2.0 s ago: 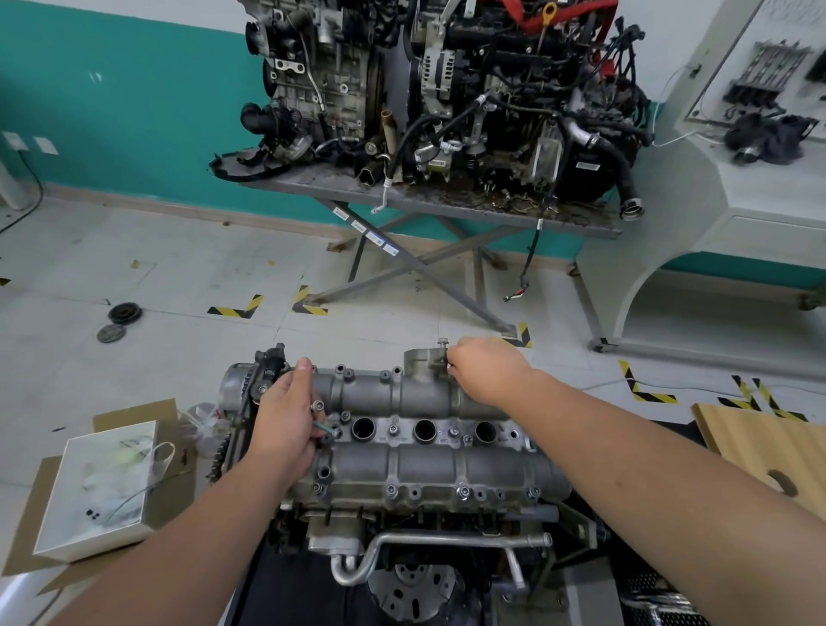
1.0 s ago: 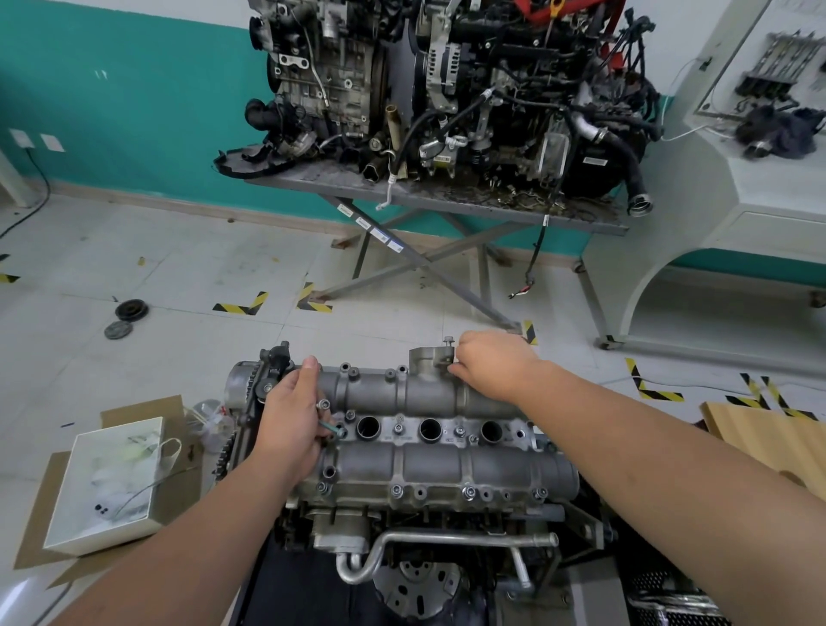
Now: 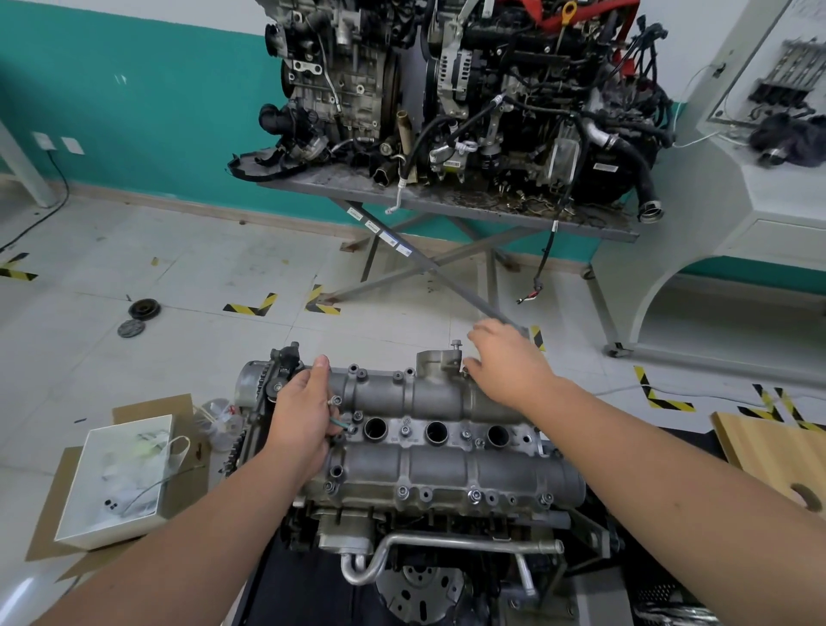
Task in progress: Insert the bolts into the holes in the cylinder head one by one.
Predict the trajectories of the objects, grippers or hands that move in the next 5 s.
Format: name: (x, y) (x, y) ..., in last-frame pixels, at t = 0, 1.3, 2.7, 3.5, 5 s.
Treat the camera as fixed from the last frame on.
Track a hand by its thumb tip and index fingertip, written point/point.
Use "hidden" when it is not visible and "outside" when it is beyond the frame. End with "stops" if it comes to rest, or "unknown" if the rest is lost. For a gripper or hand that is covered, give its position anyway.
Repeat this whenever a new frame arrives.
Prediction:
steel bolt: hidden hidden hidden (341, 374) (351, 360)
left hand: (322, 355)/(325, 387) (324, 363)/(334, 382) (342, 382)/(351, 385) (336, 378)/(351, 386) (362, 421)/(364, 420)
right hand: (467, 356)/(473, 347) (423, 347)/(418, 354) (430, 371)/(419, 377) (345, 372)/(347, 360) (349, 361)/(358, 369)

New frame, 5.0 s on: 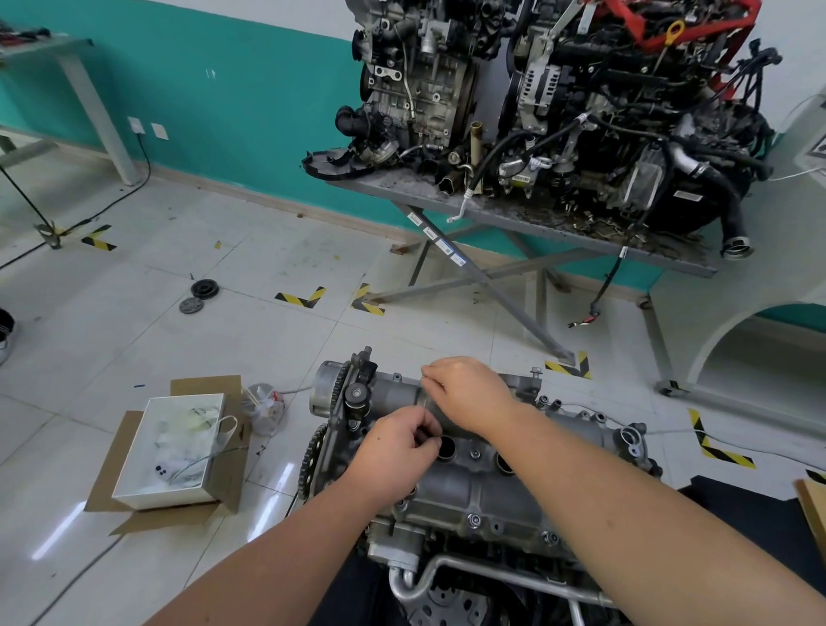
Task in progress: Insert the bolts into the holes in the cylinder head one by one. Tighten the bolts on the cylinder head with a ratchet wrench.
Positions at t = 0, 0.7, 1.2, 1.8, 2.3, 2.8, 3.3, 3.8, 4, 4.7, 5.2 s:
left hand: (435, 438)/(440, 438) (452, 469)/(446, 448) (389, 511)/(422, 454) (401, 516)/(422, 452) (400, 520)/(427, 451) (454, 503)/(437, 456) (720, 549)/(720, 515) outside outside outside outside
right hand: (425, 374)/(430, 382) (425, 378)/(430, 384) (421, 427)/(424, 365) (424, 425)/(426, 368) (422, 429)/(425, 370) (480, 435)/(477, 397) (753, 558)/(726, 516) outside outside outside outside

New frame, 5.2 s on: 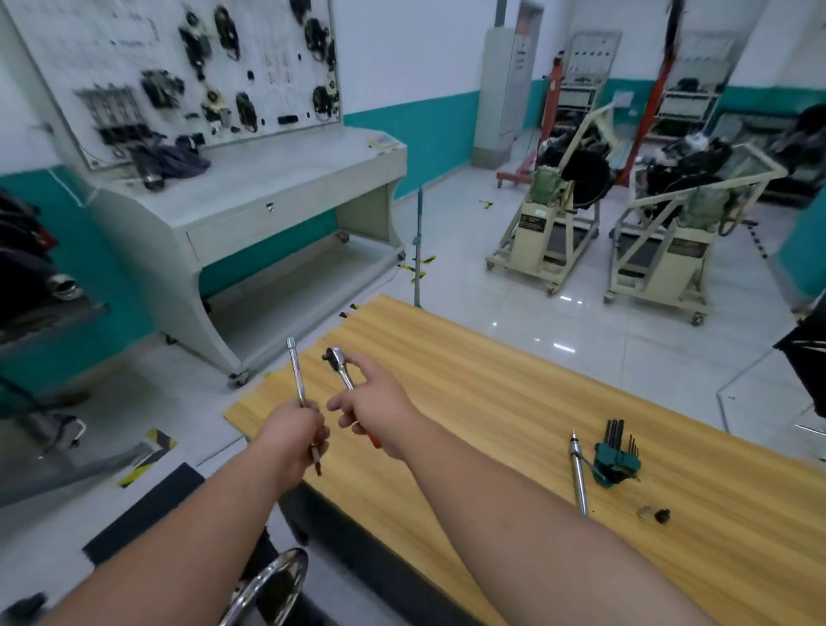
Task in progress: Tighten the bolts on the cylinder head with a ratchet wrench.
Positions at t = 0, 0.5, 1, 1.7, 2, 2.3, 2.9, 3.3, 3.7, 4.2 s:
red-handled ratchet wrench: (352, 391) outside outside outside outside outside outside outside outside outside
chrome socket extension bar: (303, 401) outside outside outside outside outside outside outside outside outside
left hand: (314, 435)/(320, 413) outside unknown
right hand: (341, 407)/(332, 353) outside unknown

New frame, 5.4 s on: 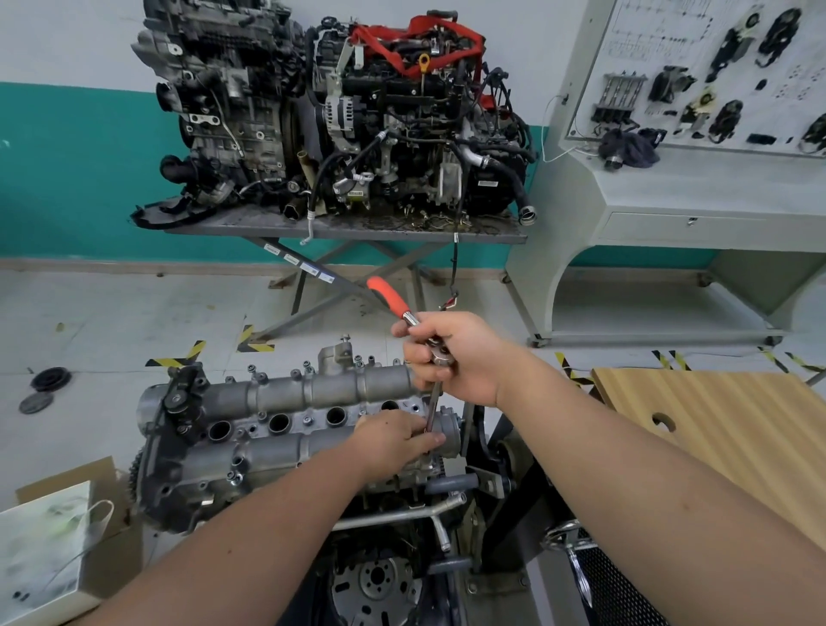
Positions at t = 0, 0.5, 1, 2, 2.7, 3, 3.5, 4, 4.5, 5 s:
red-handled ratchet wrench: (407, 315) (396, 321) (400, 320) (451, 318) (492, 347) (477, 324) (429, 303) (399, 317) (409, 316) (479, 364)
right hand: (411, 332)/(396, 337) (420, 350)/(385, 345) (421, 341)/(391, 341) (424, 342)/(437, 336) (422, 349)/(423, 334) (434, 325)/(413, 329) (419, 325)/(412, 333) (419, 331)/(409, 353) (416, 338)/(398, 330) (416, 340)/(400, 328)

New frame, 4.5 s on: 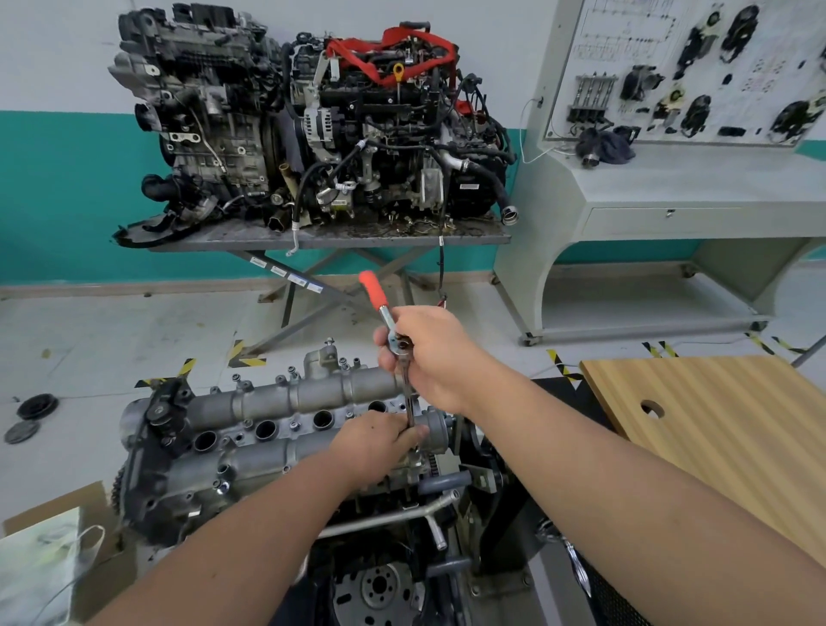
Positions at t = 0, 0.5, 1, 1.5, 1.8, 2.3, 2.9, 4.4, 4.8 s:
red-handled ratchet wrench: (385, 311) (455, 353) (338, 360) (434, 322) (425, 377) (368, 313) (451, 364) (360, 344) (445, 328)
left hand: (424, 422)/(400, 448) (419, 423)/(401, 444) (419, 424)/(404, 444) (419, 427)/(405, 447) (421, 425)/(402, 448) (419, 437)/(410, 445) (413, 322)/(421, 317) (405, 445)/(411, 450) (407, 442)/(405, 450)
right hand: (394, 333)/(375, 325) (391, 333)/(376, 322) (354, 340)/(362, 330) (387, 330)/(399, 324) (401, 344)/(382, 324) (387, 325)/(384, 343) (406, 331)/(391, 315) (374, 333)/(385, 335) (390, 332)/(417, 330)

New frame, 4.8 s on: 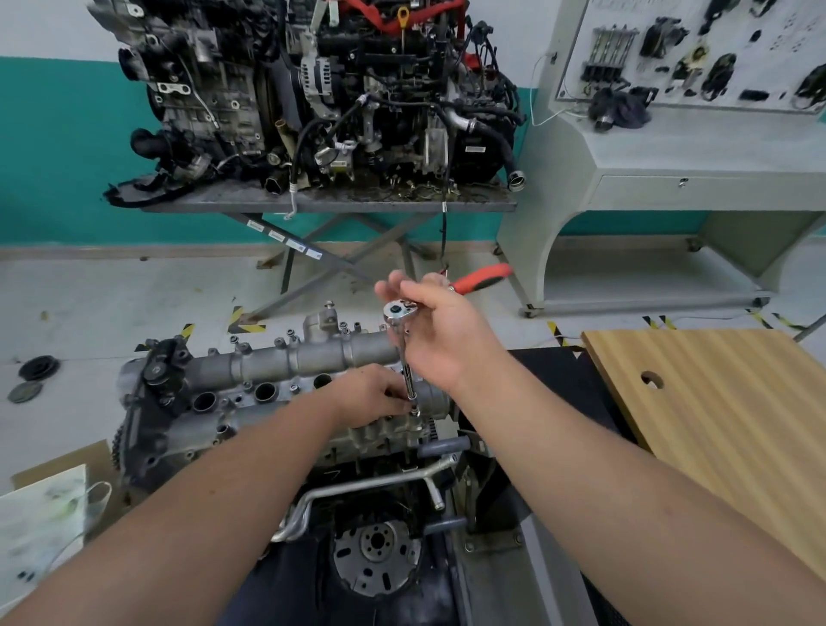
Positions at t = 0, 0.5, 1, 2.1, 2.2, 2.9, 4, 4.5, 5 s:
red-handled ratchet wrench: (452, 289) (421, 342) (405, 271) (425, 274) (466, 294) (350, 299) (346, 306) (459, 301) (352, 315)
chrome socket extension bar: (407, 369) (413, 376) (420, 362) (416, 362) (410, 361) (417, 379) (415, 382) (406, 363) (413, 394)
right hand: (393, 292)/(422, 290) (407, 299)/(400, 291) (399, 290)/(394, 286) (397, 284)/(395, 285) (408, 284)/(423, 286) (372, 290)/(389, 299) (364, 293)/(390, 304) (401, 285)/(420, 291) (361, 313)/(378, 278)

